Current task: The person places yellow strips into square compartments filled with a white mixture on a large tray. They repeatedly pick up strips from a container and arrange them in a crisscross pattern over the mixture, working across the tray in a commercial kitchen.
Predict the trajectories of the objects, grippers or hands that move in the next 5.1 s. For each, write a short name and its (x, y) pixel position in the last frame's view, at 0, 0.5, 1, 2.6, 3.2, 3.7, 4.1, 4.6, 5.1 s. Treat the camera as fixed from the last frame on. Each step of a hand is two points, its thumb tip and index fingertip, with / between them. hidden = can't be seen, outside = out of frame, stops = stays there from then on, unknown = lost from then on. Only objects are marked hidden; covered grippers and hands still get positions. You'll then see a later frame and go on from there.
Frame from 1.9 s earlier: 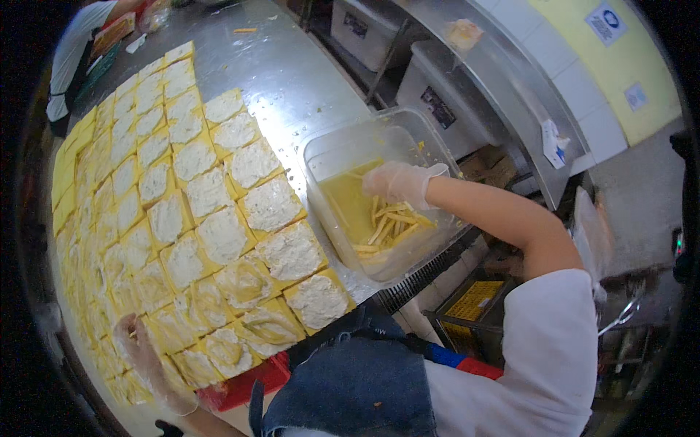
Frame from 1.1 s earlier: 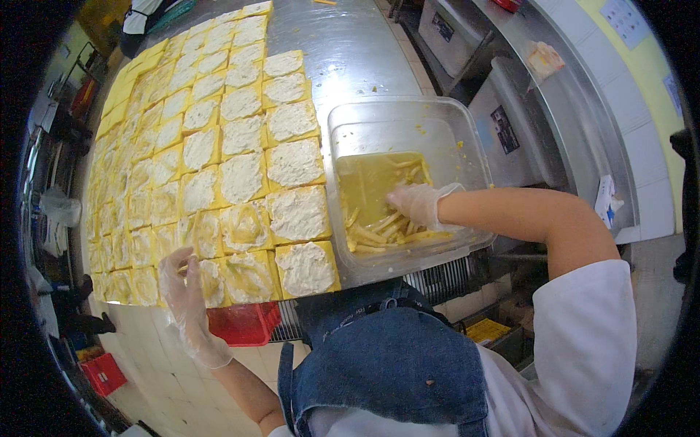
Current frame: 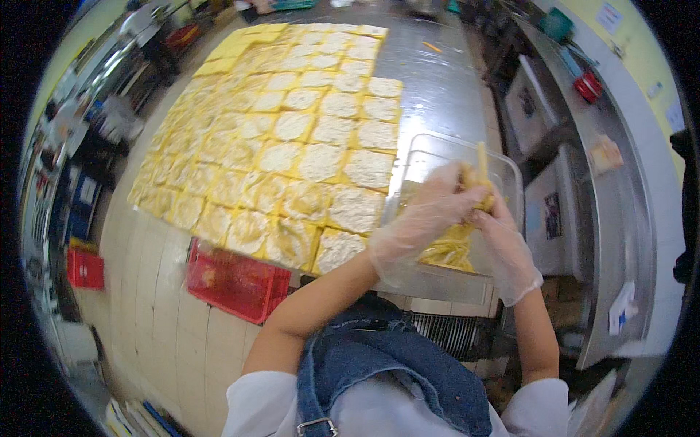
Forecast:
bunch of yellow strips: (476, 188) (492, 198) (509, 207) (279, 114) (261, 104) (256, 96) (259, 104) (269, 116) (276, 114)
left hand: (482, 187)/(468, 187) (495, 178)/(488, 174) (474, 170)/(469, 164) (256, 129)/(255, 133) (255, 108)/(257, 111) (254, 102)/(256, 105) (262, 116)/(262, 125) (253, 133)/(252, 129) (255, 134)/(252, 135)
right hand: (467, 208)/(469, 180) (497, 211)/(492, 180) (511, 205)/(516, 193) (273, 123)/(281, 120) (258, 97)/(259, 100) (244, 91)/(247, 91) (251, 104)/(256, 102) (269, 122)/(269, 116) (279, 119)/(273, 111)

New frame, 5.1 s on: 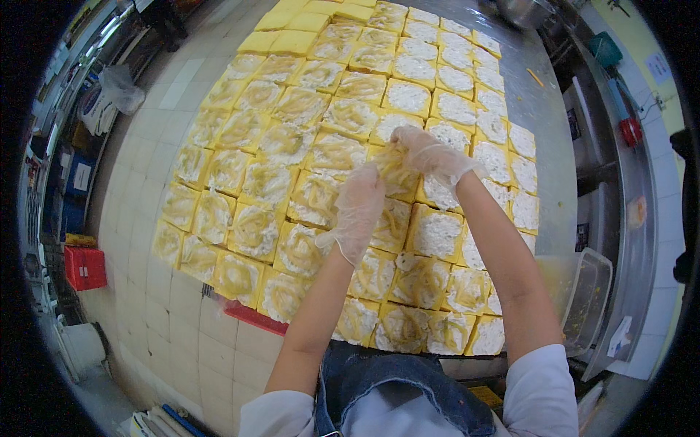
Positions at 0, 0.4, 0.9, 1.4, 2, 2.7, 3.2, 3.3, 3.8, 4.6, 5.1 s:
clear plastic tub: (575, 295) (575, 295) (575, 295) (575, 295) (575, 295) (575, 295) (575, 295) (575, 295) (567, 297) (571, 211) (568, 170)
bunch of yellow strips: (400, 146) (414, 136) (416, 152) (414, 153) (434, 147) (404, 88) (428, 151) (434, 167) (458, 263) (595, 308) (620, 243)
left hand: (380, 179)/(374, 178) (382, 179)/(383, 170) (390, 168)/(386, 159) (406, 173)/(399, 166) (404, 167)/(396, 164) (398, 98)/(397, 100) (382, 99)/(404, 98) (386, 107)/(411, 105) (460, 231)/(467, 233) (601, 301)/(596, 292) (624, 238)/(618, 236)
right hand: (406, 156)/(393, 139) (412, 146)/(409, 135) (413, 164)/(410, 148) (412, 159)/(407, 151) (432, 134)/(426, 127) (399, 92)/(405, 76) (382, 116)/(383, 111) (393, 131)/(391, 130) (602, 295)/(608, 284) (598, 213)/(599, 214) (599, 168)/(594, 167)

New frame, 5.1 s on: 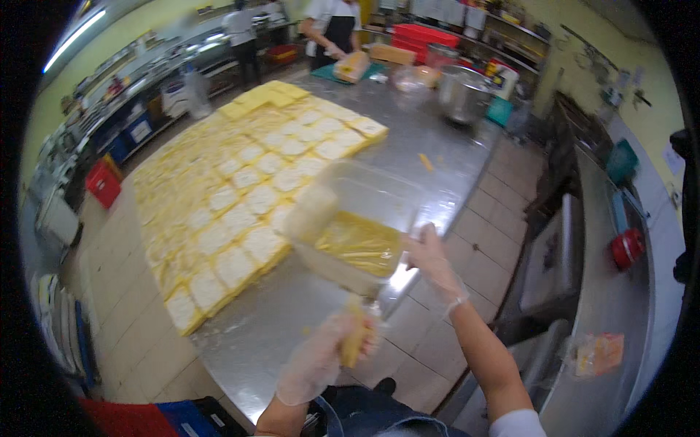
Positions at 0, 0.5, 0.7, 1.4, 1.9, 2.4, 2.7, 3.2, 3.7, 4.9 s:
clear plastic tub: (355, 229) (340, 231) stops
bunch of yellow strips: (353, 331) (466, 206) (448, 169) (427, 132) (433, 147) (434, 146) (437, 149) (436, 136) (306, 335) (324, 326)
metal scoop: hidden hidden hidden (464, 111) (455, 119) (446, 110) (456, 92) (389, 93) (282, 107) (227, 157)
left hand: (353, 320)/(372, 326) (462, 190)/(471, 203) (441, 155)/(447, 165) (419, 121)/(415, 134) (423, 137)/(423, 150) (425, 136)/(424, 148) (427, 139)/(426, 150) (434, 132)/(423, 139) (277, 337)/(274, 334) (298, 325)/(302, 336)
right hand: (408, 234)/(417, 240) (493, 120)/(492, 125) (511, 92)/(511, 96) (462, 99)/(459, 102) (469, 128)/(465, 130) (455, 119)/(454, 120) (457, 92)/(459, 96) (461, 55)/(457, 57) (294, 105)/(297, 108) (235, 145)/(231, 147)

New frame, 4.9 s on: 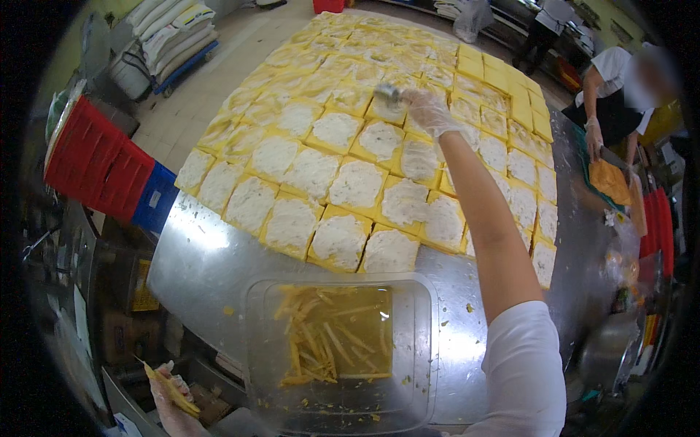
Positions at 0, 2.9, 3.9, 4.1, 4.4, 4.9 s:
bunch of yellow strips: (172, 390) hidden (131, 380) (133, 369) (138, 374) outside
metal scoop: (389, 97) (636, 326) (432, 108) (435, 102) (464, 100) hidden
right hand: (412, 96)/(408, 92) (635, 337)/(632, 345) (448, 118)/(447, 118) (449, 117)/(449, 117) (482, 118)/(476, 118) (649, 348)/(652, 341)

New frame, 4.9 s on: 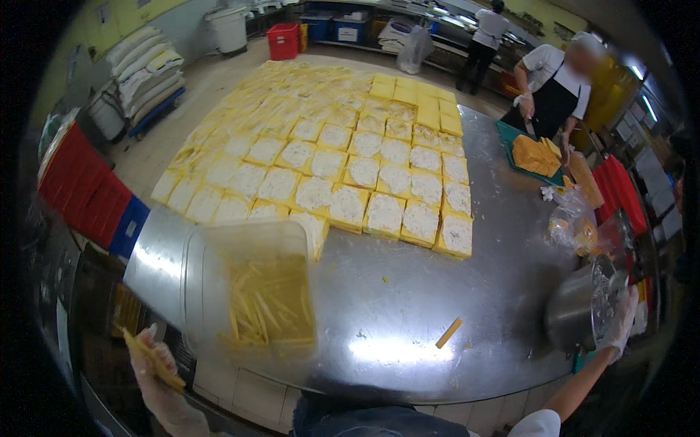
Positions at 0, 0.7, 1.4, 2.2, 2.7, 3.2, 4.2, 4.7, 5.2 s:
bunch of yellow strips: (153, 361) (198, 414) (104, 295) (152, 191) (179, 160) (267, 122) (315, 135) (327, 116) (350, 140)
left hand: (137, 354)/(145, 329) (189, 413)/(198, 392) (93, 287)/(103, 279) (150, 187)/(156, 189) (172, 160)/(181, 163) (270, 113)/(276, 120) (318, 123)/(323, 128) (321, 114)/(324, 120) (340, 133)/(345, 134)
right hand: (628, 291)/(630, 286) (231, 421)/(229, 403) (100, 296)/(105, 289) (149, 190)/(156, 187) (175, 161)/(183, 163) (264, 118)/(269, 125) (315, 130)/(318, 135) (325, 114)/(325, 119) (343, 139)/(345, 150)

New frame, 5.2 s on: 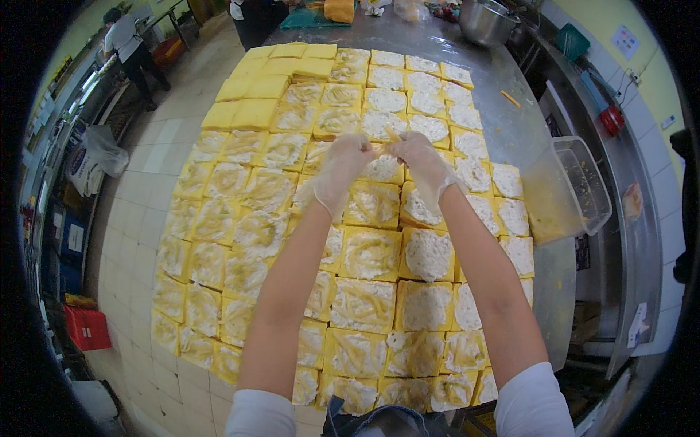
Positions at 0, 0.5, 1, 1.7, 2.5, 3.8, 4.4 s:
clear plastic tub: (563, 191) (563, 191) (563, 191) (563, 191) (574, 200) (565, 222) (565, 222)
left hand: (372, 155)/(365, 154) (373, 145)/(369, 140) (379, 138)/(376, 144) (353, 163)/(347, 153) (358, 145)/(354, 142) (287, 376)/(271, 356) (295, 423)/(275, 405)
right hand: (390, 148)/(395, 152) (399, 148)/(399, 142) (380, 145)/(384, 148) (389, 143)/(389, 138) (575, 234)/(576, 234) (547, 262)/(541, 254) (575, 247)/(567, 242)

